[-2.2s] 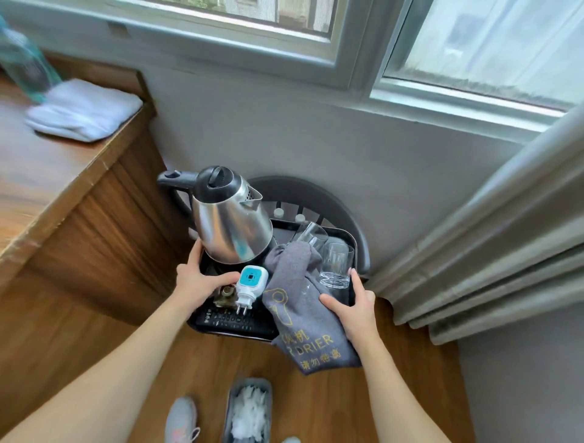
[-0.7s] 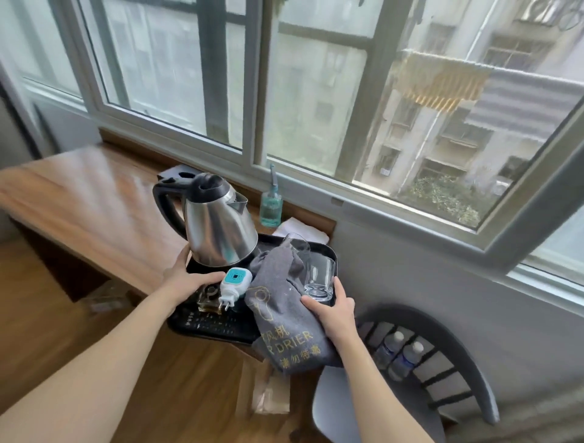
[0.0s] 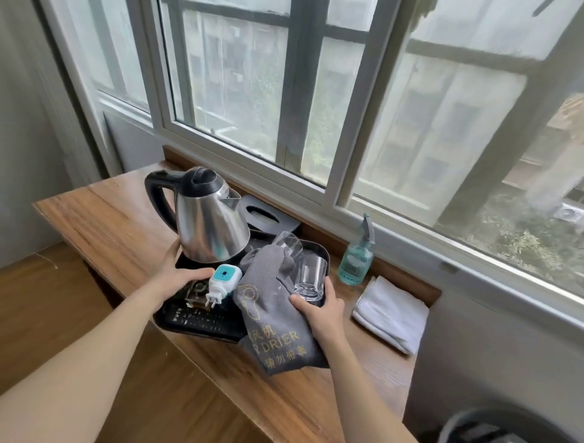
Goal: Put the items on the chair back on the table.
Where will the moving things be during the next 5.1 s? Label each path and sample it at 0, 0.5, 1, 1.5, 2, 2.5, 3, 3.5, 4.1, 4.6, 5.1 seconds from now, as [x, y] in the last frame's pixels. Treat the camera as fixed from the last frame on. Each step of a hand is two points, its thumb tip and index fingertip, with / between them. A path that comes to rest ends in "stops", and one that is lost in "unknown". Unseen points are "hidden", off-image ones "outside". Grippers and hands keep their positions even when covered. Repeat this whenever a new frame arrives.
black serving tray: [239, 294] [221, 273] [193, 249] [188, 229] [184, 215] [183, 216] [181, 218] [181, 213] [182, 202] [182, 202] hidden
gray hair dryer bag: [272, 311] [237, 276] [180, 243] [171, 216] [156, 196] [157, 193] [157, 192] [156, 188] [150, 188] [150, 188] hidden
clear drinking glass: [287, 245] [257, 224] [221, 204] [210, 185] [201, 175] [199, 177] [198, 177] [196, 175] [194, 175] [194, 175] hidden
clear drinking glass: [309, 276] [278, 253] [235, 235] [222, 213] [207, 202] [203, 200] [201, 200] [201, 196] [195, 193] [195, 193] hidden
white and teal plug-in mosquito repeller: [223, 283] [191, 247] [138, 206] [134, 182] [128, 159] [133, 159] [134, 158] [129, 156] [129, 159] hidden hidden
small amber glass bottle: [198, 294] [169, 255] [118, 209] [118, 186] [114, 160] [120, 159] [122, 159] [116, 158] [113, 162] hidden hidden
left hand: [211, 268]/[184, 236] [186, 240]/[164, 215] [138, 199]/[140, 183] [138, 179]/[137, 167] [140, 165]/[145, 150] [139, 161]/[148, 153] [140, 160]/[148, 154] [137, 155]/[145, 154] [163, 167]/[163, 159] [222, 231]/[235, 206] [316, 332]/[338, 297]
right hand: [289, 295]/[316, 275] [251, 261]/[279, 246] [193, 232]/[231, 229] [183, 206]/[219, 204] [167, 186]/[202, 190] [166, 185]/[197, 189] [161, 178]/[196, 191] [160, 178]/[192, 191] [181, 186]/[211, 196] [236, 250]/[273, 266] [327, 340]/[366, 371]

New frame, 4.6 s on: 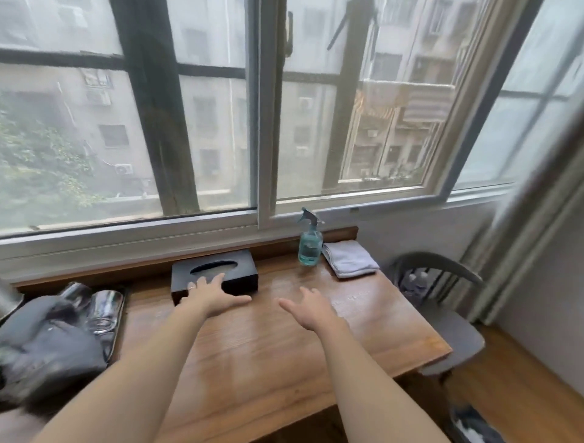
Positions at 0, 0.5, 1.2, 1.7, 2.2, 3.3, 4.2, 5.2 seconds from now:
water bottle with blue label: [410, 284] [410, 284] [410, 284] [410, 284] [410, 284] [409, 285] [434, 260] [422, 255]
water bottle with blue label: [421, 282] [421, 282] [421, 282] [421, 282] [421, 282] [418, 284] [444, 260] [435, 252]
left hand: [250, 296]/[219, 272] [368, 294]/[344, 269] [466, 293]/[435, 272] [473, 285]/[444, 271] [469, 282]/[437, 272] [420, 288]/[404, 283] [441, 260]/[432, 259] [435, 248]/[418, 247]
right hand: [280, 298]/[303, 286] [377, 292]/[396, 288] [477, 292]/[486, 288] [480, 285]/[484, 281] [476, 284]/[473, 279] [417, 288]/[417, 280] [443, 260]/[444, 256] [434, 247]/[432, 239]

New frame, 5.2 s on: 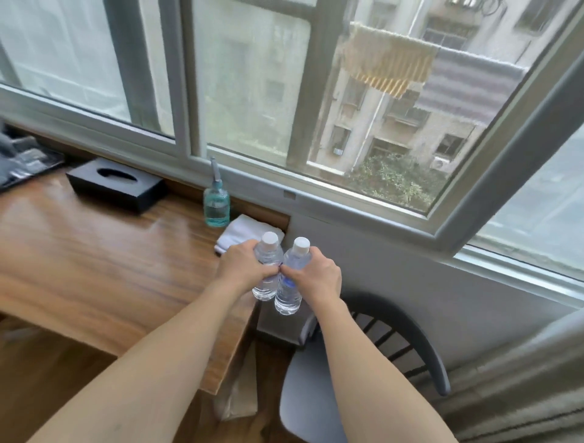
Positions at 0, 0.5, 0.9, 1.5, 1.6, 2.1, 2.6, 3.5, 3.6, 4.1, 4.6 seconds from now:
water bottle with blue label: [266, 266] [137, 213] [87, 183] [47, 171] [44, 170] [48, 168] stops
water bottle with blue label: [293, 276] [164, 221] [116, 189] [77, 177] [73, 177] [75, 180] [65, 177] [72, 177] stops
clear drinking glass: hidden [23, 143] [23, 143] [23, 143] [23, 143] [23, 143] [23, 143] [18, 138] [21, 141] [38, 149] [36, 149]
clear drinking glass: [32, 160] [32, 160] [32, 160] [32, 160] [32, 160] [32, 160] [32, 160] [23, 160] [29, 164] [35, 162] [44, 153]
left hand: [280, 266]/[266, 254] [142, 208]/[131, 199] [94, 174]/[83, 168] [49, 160]/[43, 154] [43, 158]/[39, 154] [39, 160]/[45, 150] [31, 165]/[48, 150] outside/[0, 122] outside/[4, 126] [15, 144]/[24, 139] [11, 144]/[31, 135]
right hand: [280, 263]/[302, 259] [142, 206]/[171, 204] [92, 175]/[122, 174] [49, 158]/[80, 161] [45, 157]/[76, 160] [42, 161]/[75, 155] [30, 141]/[78, 136] [5, 139]/[30, 145] [9, 144]/[36, 151] [3, 149]/[39, 157] [17, 147]/[48, 148]

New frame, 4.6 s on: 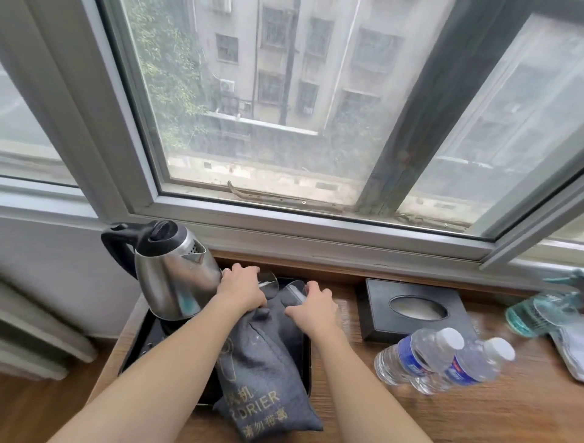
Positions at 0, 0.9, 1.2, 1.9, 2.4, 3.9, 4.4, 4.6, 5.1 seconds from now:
gray hair dryer bag: [262, 373] [262, 373] [262, 373] [253, 365] [251, 355] [272, 301] [277, 290] stops
clear drinking glass: [266, 285] [267, 280] [265, 282] [246, 304] stops
left hand: [263, 300]/[256, 268] [270, 296]/[264, 267] [278, 298]/[260, 258] [239, 330]/[204, 311] [250, 366]/[231, 311] [254, 345]/[241, 275] [263, 339]/[250, 277] [267, 347]/[260, 315] [270, 343]/[256, 319]
right hand: [285, 308]/[308, 289] [279, 299]/[298, 272] [276, 300]/[303, 268] [247, 353]/[276, 311] [239, 371]/[262, 321] [262, 355]/[283, 306] [281, 336]/[295, 298] [284, 335]/[298, 297] [288, 334]/[298, 297]

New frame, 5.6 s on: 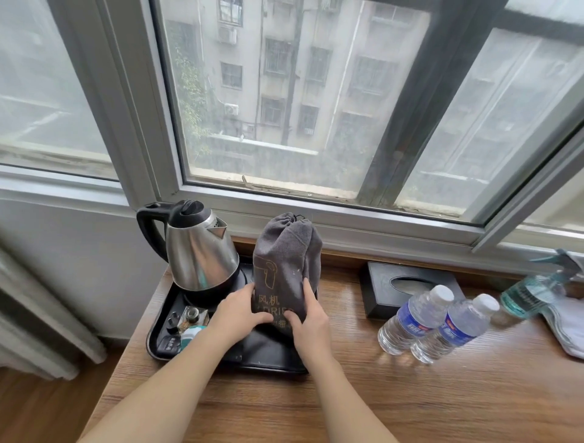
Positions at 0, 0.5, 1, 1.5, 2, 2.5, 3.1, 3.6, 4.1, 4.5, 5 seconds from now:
water bottle with blue label: [413, 320] [413, 320] [413, 320] [413, 320] [413, 320] [413, 320] [417, 317] [381, 324] [273, 317] [265, 319] [268, 311]
water bottle with blue label: [455, 329] [455, 329] [455, 329] [455, 329] [455, 329] [455, 329] [457, 327] [421, 333] [317, 332] [304, 331] [309, 329]
white and teal plug-in mosquito repeller: [192, 335] [192, 335] [201, 342] [219, 319] stops
left hand: [273, 315]/[262, 288] [228, 311]/[223, 289] [195, 308]/[198, 300] [197, 309]/[201, 302] [252, 305]/[254, 295] [389, 367]/[371, 323] [441, 340]/[412, 310] [403, 350]/[382, 315] [295, 346]/[276, 310] [284, 343]/[268, 310] [281, 336]/[270, 304]
right hand: [288, 313]/[306, 278] [237, 328]/[242, 302] [224, 337]/[211, 322] [230, 332]/[229, 305] [285, 341]/[295, 328] [409, 373]/[431, 374] [428, 337]/[447, 330] [392, 343]/[412, 336] [290, 340]/[317, 330] [286, 343]/[306, 329] [289, 349]/[304, 324]

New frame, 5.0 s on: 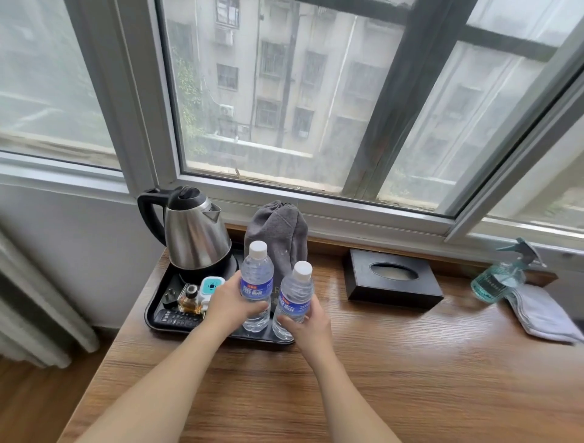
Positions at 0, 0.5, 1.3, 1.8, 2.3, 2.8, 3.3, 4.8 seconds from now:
water bottle with blue label: [256, 286] [259, 293] [259, 289] [259, 296] [259, 287] [260, 290] [262, 292] [260, 302]
water bottle with blue label: [293, 301] [294, 303] [295, 302] [293, 308] [292, 306] [293, 308] [293, 306] [294, 315]
left hand: [268, 308]/[259, 279] [268, 316]/[260, 291] [270, 315]/[261, 299] [271, 320]/[262, 302] [263, 317]/[260, 297] [268, 322]/[257, 301] [270, 329]/[259, 302] [267, 324]/[258, 291]
right hand: [275, 320]/[289, 298] [276, 321]/[292, 298] [278, 318]/[295, 308] [277, 321]/[291, 305] [272, 324]/[298, 302] [273, 325]/[295, 306] [272, 328]/[296, 305] [279, 314]/[301, 291]

